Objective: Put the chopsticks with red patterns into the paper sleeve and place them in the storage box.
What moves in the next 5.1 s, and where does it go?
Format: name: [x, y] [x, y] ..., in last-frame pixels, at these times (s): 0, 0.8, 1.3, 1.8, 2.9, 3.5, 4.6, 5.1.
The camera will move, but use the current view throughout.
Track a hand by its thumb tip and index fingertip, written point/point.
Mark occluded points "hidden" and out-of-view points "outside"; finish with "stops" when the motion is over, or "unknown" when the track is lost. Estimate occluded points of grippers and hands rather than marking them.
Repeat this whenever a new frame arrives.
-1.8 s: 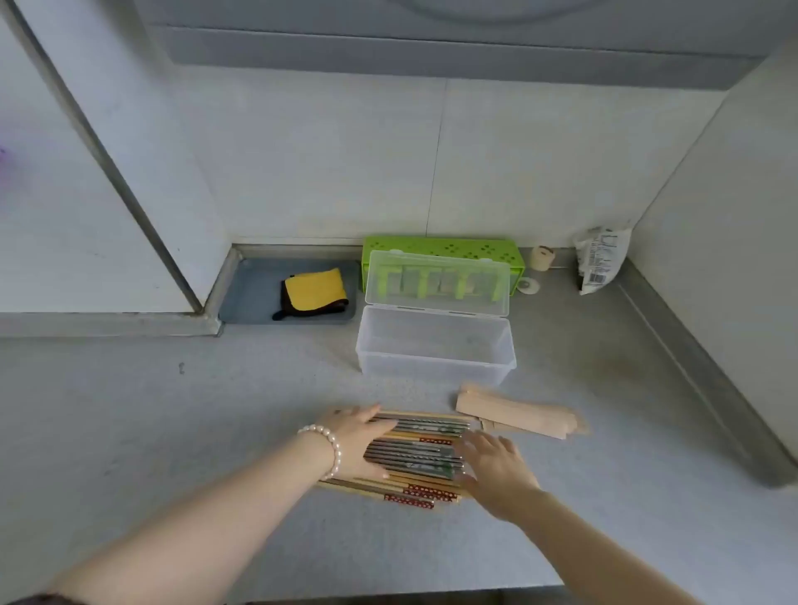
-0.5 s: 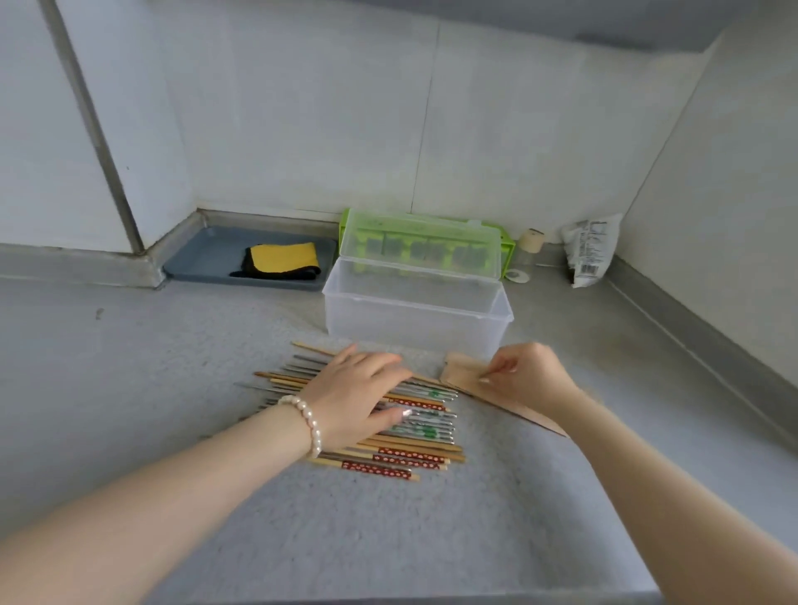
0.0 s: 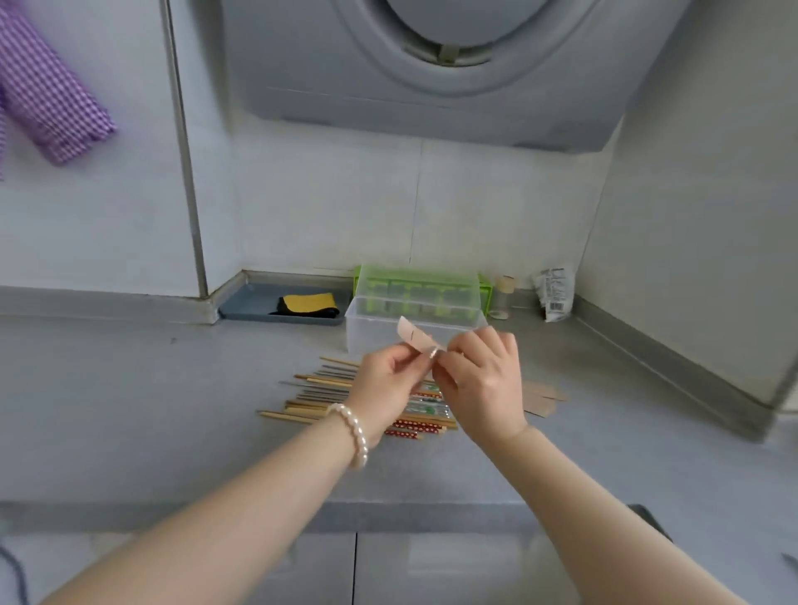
brown paper sleeve: [421, 341] [305, 407] [303, 400] [332, 404] [325, 415] [323, 415] [326, 420] [336, 417]
red-patterned wooden chopstick: [327, 422] [328, 423] [391, 344] [493, 296] [473, 319] [477, 320] [469, 335] [402, 363]
left hand: [434, 350]/[445, 353] [330, 339]/[341, 356] [350, 362]/[355, 365] [379, 372]/[380, 371] [386, 376]/[386, 378] [384, 379]/[383, 382] [383, 375]/[391, 395] [393, 359]/[400, 386]
right hand: [441, 342]/[447, 362] [391, 438]/[401, 430] [438, 372]/[439, 383] [559, 284]/[553, 291] [542, 273]/[531, 293] [549, 276]/[534, 294] [526, 285]/[524, 307] [452, 299]/[453, 307]

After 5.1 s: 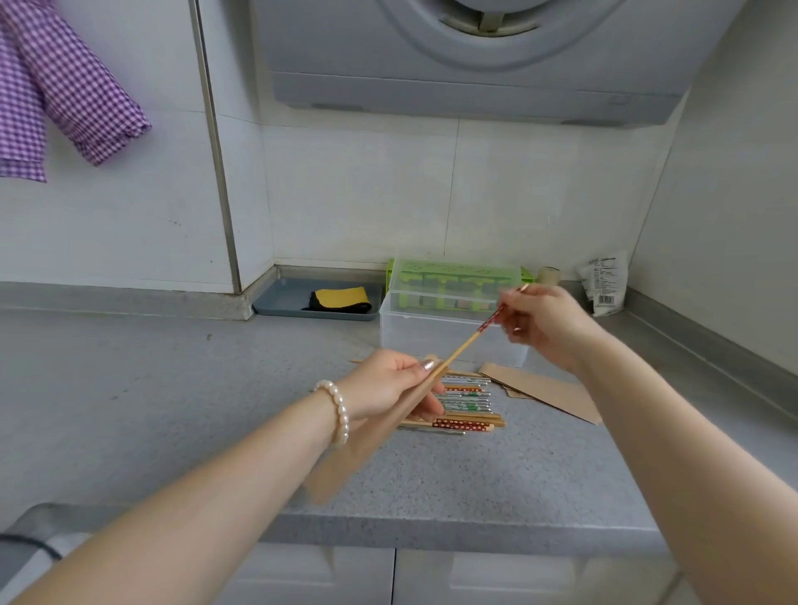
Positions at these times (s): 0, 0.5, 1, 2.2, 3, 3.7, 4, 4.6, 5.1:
brown paper sleeve: [375, 430] [353, 427] [343, 435] [354, 429] [357, 435] [361, 433] [364, 432] [354, 445] [357, 432]
red-patterned wooden chopstick: [443, 367] [377, 401] [365, 407] [385, 409] [386, 418] [390, 411] [391, 411] [381, 428] [385, 420]
red-patterned wooden chopstick: [419, 424] [419, 424] [414, 425] [504, 326] [505, 346] [410, 387] [392, 406] [380, 424] [384, 416]
left hand: [434, 364]/[443, 394] [409, 354]/[417, 383] [391, 365]/[400, 386] [401, 401]/[414, 397] [407, 408]/[420, 406] [411, 396]/[423, 394] [414, 394]/[427, 392] [417, 400]/[429, 406] [419, 394]/[433, 401]
right hand: [499, 297]/[500, 306] [447, 339]/[444, 351] [450, 415]/[451, 414] [561, 296]/[564, 322] [540, 298]/[549, 326] [527, 305]/[488, 312] [507, 319]/[465, 341] [466, 373]/[458, 370] [474, 382]/[469, 383]

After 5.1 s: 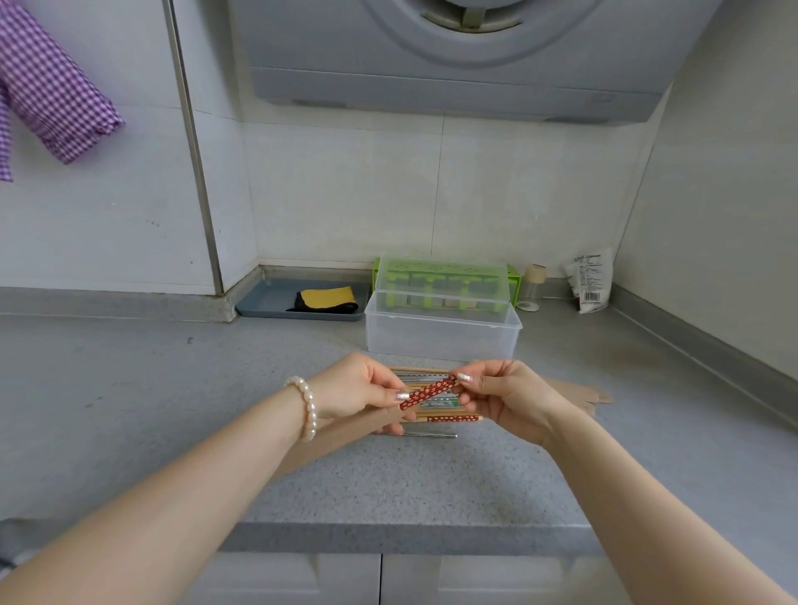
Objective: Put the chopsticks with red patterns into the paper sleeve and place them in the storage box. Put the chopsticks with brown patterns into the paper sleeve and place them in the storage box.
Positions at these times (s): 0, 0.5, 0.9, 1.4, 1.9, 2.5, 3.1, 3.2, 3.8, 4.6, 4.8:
brown paper sleeve: [339, 437] [347, 432] [353, 431] [467, 280] [421, 345] stops
brown paper sleeve: [571, 398] [571, 398] [571, 398] [571, 398] [571, 398] [513, 378] [472, 331] [441, 341] [326, 416] [319, 445] [325, 444]
red-patterned wooden chopstick: [368, 424] [373, 420] [378, 416] [493, 288] [440, 346] stops
red-patterned wooden chopstick: [367, 420] [371, 417] [377, 413] [493, 284] [440, 343] stops
red-patterned wooden chopstick: [410, 419] [410, 419] [410, 419] [410, 419] [410, 419] [410, 419] [410, 419] [410, 419] [392, 419] [411, 378] [446, 343]
left hand: [403, 396]/[417, 403] [403, 391]/[416, 399] [407, 388]/[420, 392] [337, 297]/[336, 293] [370, 385]/[373, 383] [378, 399]/[385, 400] [405, 358]/[411, 357] [405, 334]/[414, 336] [338, 334]/[350, 355] [359, 361]/[372, 390] [370, 355]/[380, 382]
right hand: [458, 383]/[453, 384] [449, 369]/[445, 372] [456, 365]/[445, 368] [563, 305]/[564, 308] [499, 293]/[497, 302] [515, 391]/[523, 391] [476, 331]/[472, 349] [441, 338]/[434, 354] [423, 410]/[423, 407] [446, 375]/[450, 375] [484, 341]/[490, 352]

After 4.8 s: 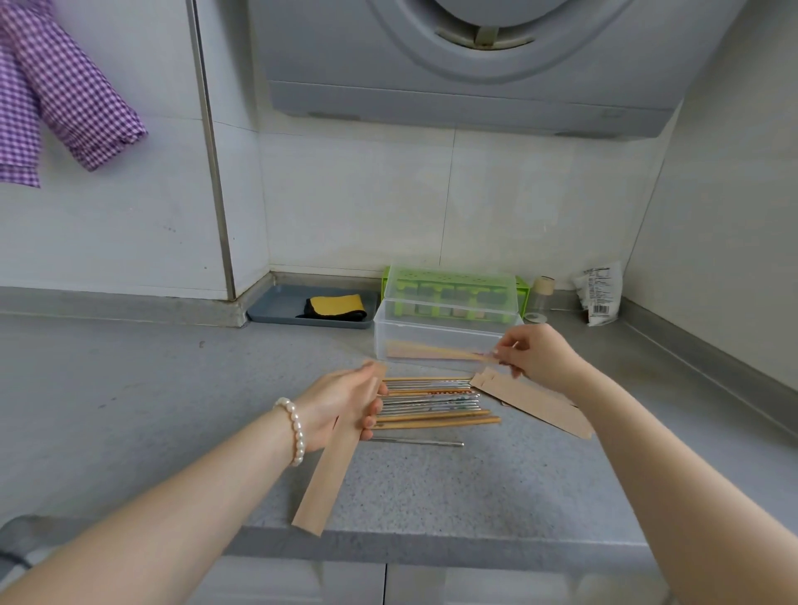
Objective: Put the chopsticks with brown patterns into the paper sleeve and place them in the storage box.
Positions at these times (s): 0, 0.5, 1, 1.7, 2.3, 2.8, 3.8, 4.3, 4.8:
brown paper sleeve: [339, 449] [354, 438] [374, 451] [376, 459] [374, 468] [375, 484] [386, 484] stops
red-patterned wooden chopstick: [455, 353] [470, 387] [503, 332] [506, 331] [509, 329] [505, 335] [517, 326] [515, 332] [533, 359]
left hand: [379, 363]/[388, 391] [397, 383]/[394, 385] [386, 343]/[423, 397] [407, 368]/[428, 404] [417, 406]/[422, 411] [419, 416]/[425, 417] [409, 364]/[443, 405] [413, 369]/[441, 402] [423, 369]/[427, 415]
right hand: [492, 352]/[498, 363] [509, 380]/[511, 373] [554, 297]/[540, 311] [547, 281]/[534, 304] [547, 275]/[535, 302] [543, 273]/[534, 304] [561, 272]/[543, 300] [554, 274]/[536, 305] [552, 274]/[536, 303]

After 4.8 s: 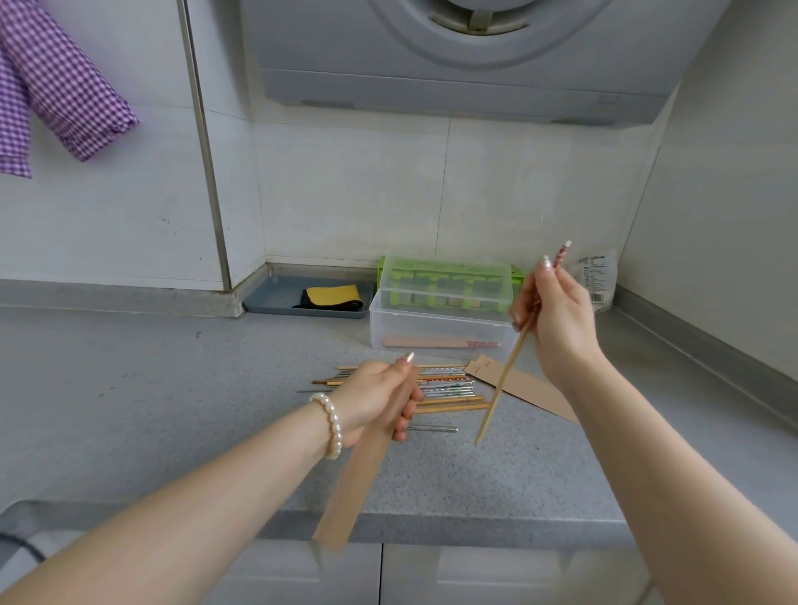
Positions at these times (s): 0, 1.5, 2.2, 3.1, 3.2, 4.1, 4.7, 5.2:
brown paper sleeve: [368, 458] [379, 426] [422, 376] [413, 375] [407, 371] [401, 372] [396, 402] [394, 412]
red-patterned wooden chopstick: [522, 342] [498, 398] [503, 400] [523, 363] [517, 328] [530, 329] [523, 334] [453, 362]
left hand: [416, 355]/[421, 399] [444, 412]/[430, 414] [441, 390]/[439, 360] [435, 385]/[432, 354] [427, 379]/[423, 352] [429, 383]/[424, 350] [429, 375]/[428, 367] [436, 367]/[432, 356]
right hand: [543, 259]/[528, 288] [454, 389]/[467, 393] [444, 378]/[471, 381] [485, 293]/[478, 330] [556, 256]/[511, 293] [597, 272]/[553, 317] [572, 271]/[546, 319] [474, 297]/[469, 345]

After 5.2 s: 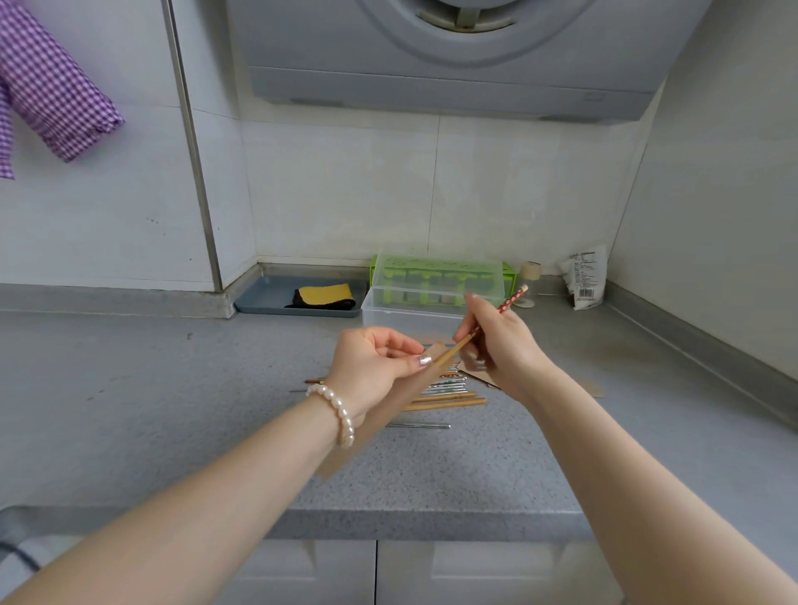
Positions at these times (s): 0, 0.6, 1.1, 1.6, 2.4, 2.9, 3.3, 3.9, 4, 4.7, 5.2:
brown paper sleeve: [385, 409] [356, 401] [323, 396] [298, 417] [302, 437] [311, 439] [291, 438] [330, 422] [332, 421] [331, 428] [347, 437]
red-patterned wooden chopstick: [444, 358] [397, 365] [348, 376] [323, 392] [323, 410] [329, 411] [307, 410] [352, 399] [355, 398] [363, 407] [380, 416]
red-patterned wooden chopstick: [412, 379] [412, 379] [412, 379] [384, 372] [381, 368] [373, 366] [377, 365] [439, 315] [444, 325] [466, 339] [428, 379]
left hand: [427, 364]/[423, 353] [403, 347]/[395, 339] [368, 344]/[360, 338] [346, 361]/[340, 351] [337, 384]/[337, 371] [340, 386]/[344, 384] [320, 377]/[332, 380] [371, 395]/[373, 386] [375, 393]/[378, 387] [379, 403]/[384, 395] [402, 413]/[409, 408]
right hand: [464, 294]/[460, 341] [485, 272]/[460, 280] [442, 330]/[436, 336] [424, 369]/[425, 372] [440, 368]/[431, 371] [431, 361]/[424, 362] [427, 363]/[425, 362] [504, 314]/[494, 311] [509, 323]/[498, 315] [511, 327]/[498, 322] [473, 290]/[447, 311]

